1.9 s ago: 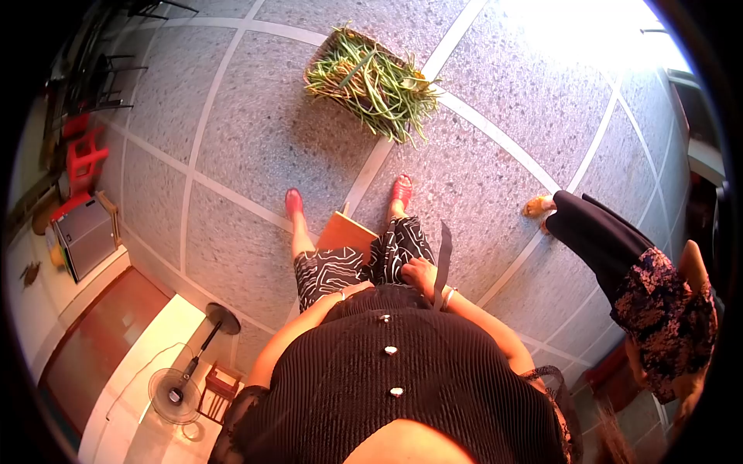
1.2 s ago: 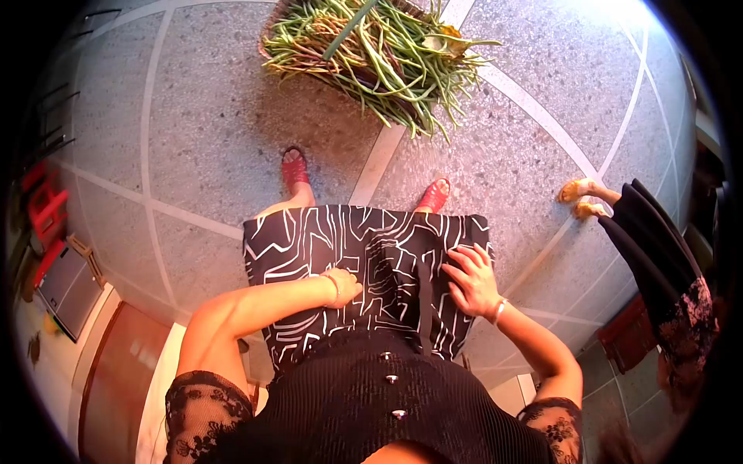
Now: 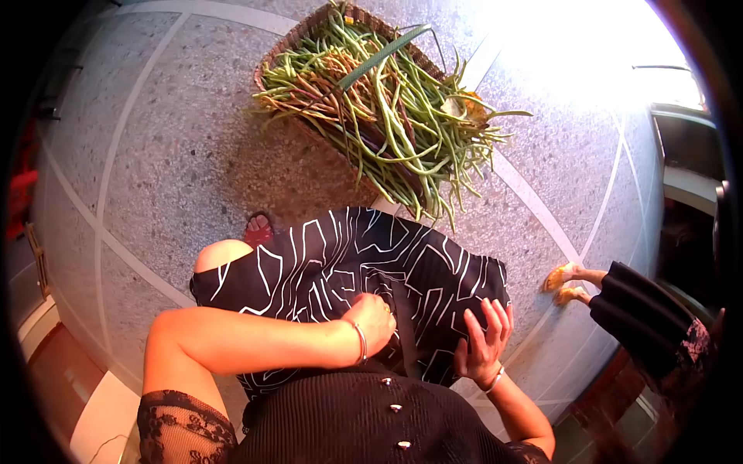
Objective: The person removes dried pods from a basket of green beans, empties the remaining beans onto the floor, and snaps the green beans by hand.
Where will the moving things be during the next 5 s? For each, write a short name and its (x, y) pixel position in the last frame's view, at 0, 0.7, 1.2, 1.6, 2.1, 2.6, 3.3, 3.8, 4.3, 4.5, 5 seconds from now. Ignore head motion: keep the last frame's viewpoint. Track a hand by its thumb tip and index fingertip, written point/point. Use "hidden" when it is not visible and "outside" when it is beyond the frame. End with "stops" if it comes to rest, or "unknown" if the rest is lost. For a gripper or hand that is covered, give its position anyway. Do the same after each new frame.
few long green beans: (392, 116) (392, 116) (392, 116) (392, 116) (392, 116) (398, 124) (428, 118) (550, 198) (446, 245) stops
left hand: (380, 329)/(374, 321) (267, 294)/(247, 274) (267, 359)/(260, 359) (247, 379)/(240, 376) (231, 401)/(228, 397) (414, 328)/(408, 314) (389, 319)/(387, 310) (388, 317)/(385, 308) (389, 327)/(384, 316) (392, 333)/(388, 317) (379, 313)/(379, 289)
right hand: (467, 342)/(471, 315) (497, 344)/(515, 334) (477, 383)/(477, 384) (447, 409)/(453, 407) (521, 369)/(521, 366) (405, 158)/(407, 157) (421, 126)/(429, 129) (561, 217)/(552, 222) (493, 248)/(495, 237) (440, 172)/(447, 145) (317, 102)/(357, 51)

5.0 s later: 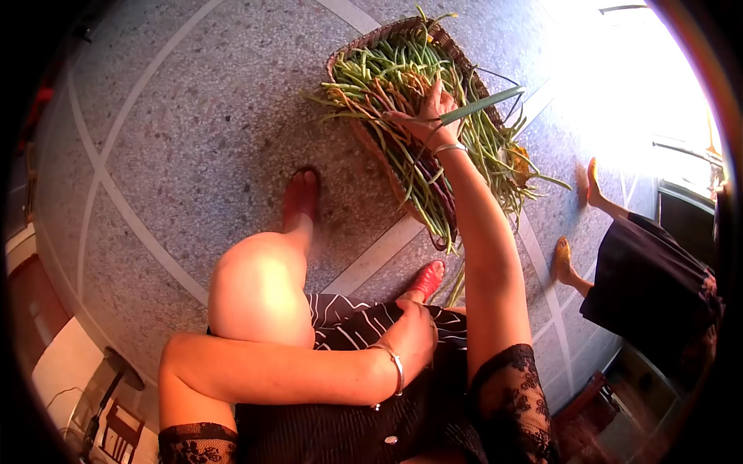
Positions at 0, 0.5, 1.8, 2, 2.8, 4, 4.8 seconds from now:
bundle of dried tan pods: (404, 95) (405, 101) (491, 144) (511, 157) (553, 220) (506, 242) (425, 138)
couple of thin green beans: hidden hidden hidden hidden hidden (516, 281) (511, 258)
reddish long bean: hidden hidden hidden hidden hidden (434, 341) (394, 267)
left hand: (420, 340)/(423, 318) (421, 341)/(418, 318) (430, 329)/(435, 308) (461, 308)/(467, 281) (572, 288)/(569, 248) (545, 157)/(567, 171) (394, 29)/(415, 50)
right hand: (392, 118)/(441, 82) (395, 125)/(428, 94) (492, 135)/(485, 136) (513, 154)/(503, 155) (534, 251)/(540, 224) (487, 302)/(492, 232) (518, 300)/(509, 299)

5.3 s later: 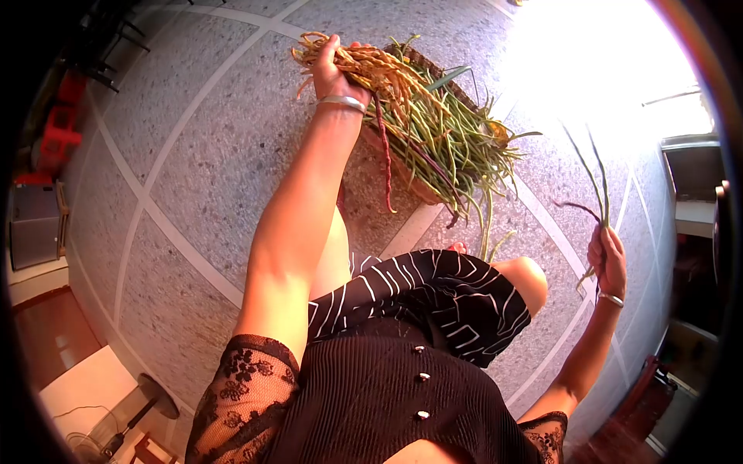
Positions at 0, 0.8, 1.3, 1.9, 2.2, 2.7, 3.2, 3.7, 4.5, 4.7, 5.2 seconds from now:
bundle of dried tan pods: (362, 67) (406, 73) (391, 65) (317, 87) (266, 144) (315, 142) stops
reddish long bean: (387, 160) (414, 162) (472, 139) (550, 270) (529, 273) (497, 277) (469, 280) stops
few dried tan pods: hidden hidden hidden hidden (371, 115) (371, 115) (386, 113) (396, 110) (326, 96) (324, 123) (358, 150)
single dried tan pod: hidden hidden hidden hidden hidden hidden hidden (441, 79) (437, 84) (437, 87) (400, 141)
left hand: (331, 35)/(341, 41) (377, 37)/(382, 43) (365, 33)/(371, 35) (305, 48)/(306, 54) (273, 129)/(271, 133) (341, 109)/(343, 99) (376, 110)/(377, 111) (391, 105)/(394, 104) (329, 100)/(333, 99) (329, 127)/(331, 124) (362, 155)/(369, 154)
right hand: (603, 230)/(596, 233) (448, 162)/(444, 143) (505, 189)/(493, 201) (550, 285)/(545, 286) (521, 281)/(520, 278) (459, 141)/(451, 135) (439, 137)/(436, 137) (449, 128)/(448, 128) (440, 103)/(440, 105) (440, 101)/(441, 105) (394, 166)/(395, 167)

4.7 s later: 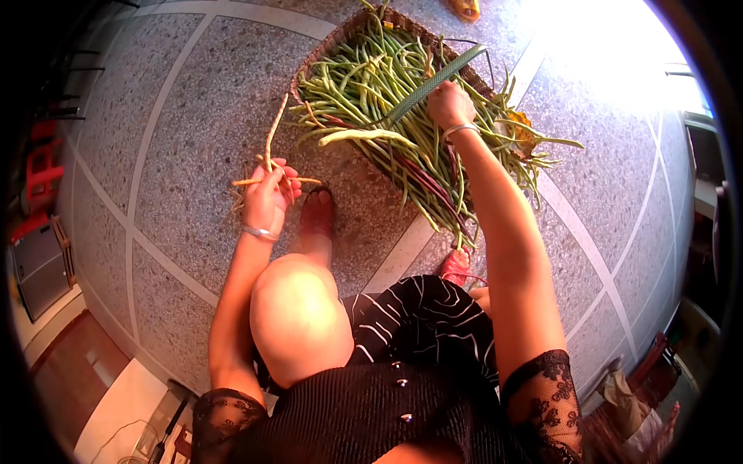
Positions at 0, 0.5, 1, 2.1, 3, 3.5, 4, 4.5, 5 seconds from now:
few dried tan pods: (271, 162) (318, 204) (265, 203) (270, 195) hidden hidden hidden hidden hidden
single dried tan pod: (432, 70) (370, 205) (266, 200) hidden hidden hidden hidden hidden hidden
few purple long beans: (427, 182) (427, 182) (427, 182) (428, 183) (596, 344) (569, 320) (509, 292) (528, 287) (528, 287)
single purple long bean: hidden hidden hidden hidden (473, 213) (473, 213) (473, 213) (454, 191) (556, 258)
left hand: (278, 169)/(281, 160) (324, 213)/(335, 204) (275, 207)/(275, 207) (281, 221)/(282, 214) (320, 233)/(335, 208) (471, 280)/(477, 257) (477, 309)/(481, 297) (469, 306)/(471, 300) (466, 307)/(464, 297)
right hand: (439, 90)/(440, 93) (368, 231)/(371, 226) (385, 215)/(392, 198) (434, 190)/(444, 185) (622, 304)/(613, 299) (555, 313)/(558, 312) (485, 294)/(488, 289) (466, 211)/(465, 205) (552, 269)/(544, 264)

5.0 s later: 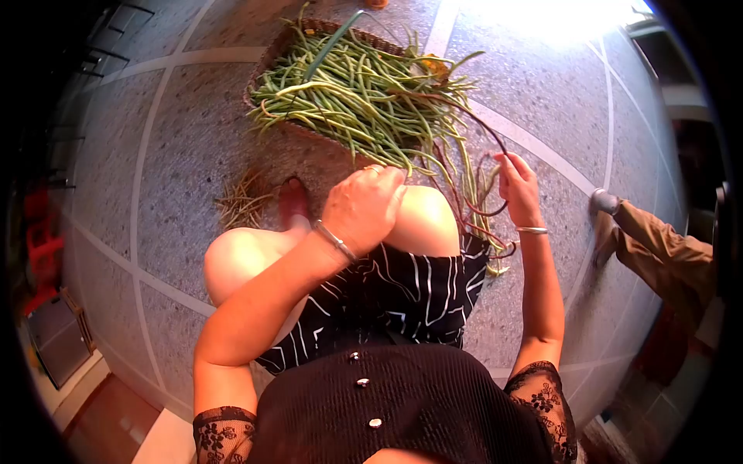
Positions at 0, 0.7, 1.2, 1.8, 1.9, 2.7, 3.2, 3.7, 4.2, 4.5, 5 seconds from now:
single purple long bean: (499, 145) (542, 148) (422, 165) (387, 158) (383, 154) (414, 150) (377, 162) (258, 69) (315, 66) (275, 90) (262, 105)
left hand: (397, 188)/(395, 183) (444, 180)/(452, 166) (389, 128)/(403, 126) (387, 138)/(389, 135) (385, 140)/(386, 137) (380, 155)/(392, 148) (349, 101)/(378, 94) (273, 93)/(306, 87) (300, 96)/(325, 93) (246, 80)/(261, 63) (240, 88)/(258, 69)
right hand: (503, 159)/(494, 159) (546, 141)/(534, 128) (457, 128)/(454, 132) (406, 149)/(411, 145) (401, 149)/(409, 145) (428, 124)/(407, 123) (384, 169)/(373, 153) (361, 162)/(354, 145) (311, 64)/(302, 58) (297, 120)/(292, 113) (302, 120)/(297, 110)

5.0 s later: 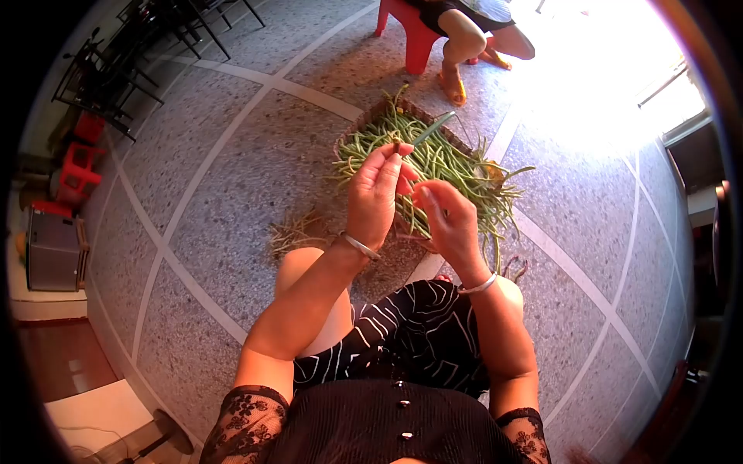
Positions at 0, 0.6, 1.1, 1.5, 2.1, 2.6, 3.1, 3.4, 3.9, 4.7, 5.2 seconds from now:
single purple long bean: (404, 174) (431, 196) (436, 197) (414, 160) (363, 219) (373, 197) (367, 199) (365, 197) (372, 197) (371, 213) (391, 223)
large bunch of green beans: (435, 165) (435, 165) (435, 165) (435, 165) (435, 165) (435, 165) (435, 165) (435, 165) (426, 167) (458, 166) (542, 246)
left hand: (400, 158)/(411, 150) (428, 199)/(427, 190) (426, 203)/(430, 197) (409, 163)/(413, 157) (367, 157)/(378, 159) (359, 156)/(370, 160) (360, 160)/(370, 164) (358, 158)/(368, 162) (360, 162)/(371, 166) (370, 157)/(380, 159) (395, 162)/(402, 163)
right hand: (422, 195)/(419, 186) (445, 206)/(442, 192) (444, 202)/(440, 204) (434, 208)/(427, 214) (418, 203)/(435, 173) (401, 199)/(418, 162) (417, 188)/(431, 149) (409, 195)/(424, 155) (415, 195)/(423, 158) (453, 174)/(454, 165) (548, 257)/(541, 259)

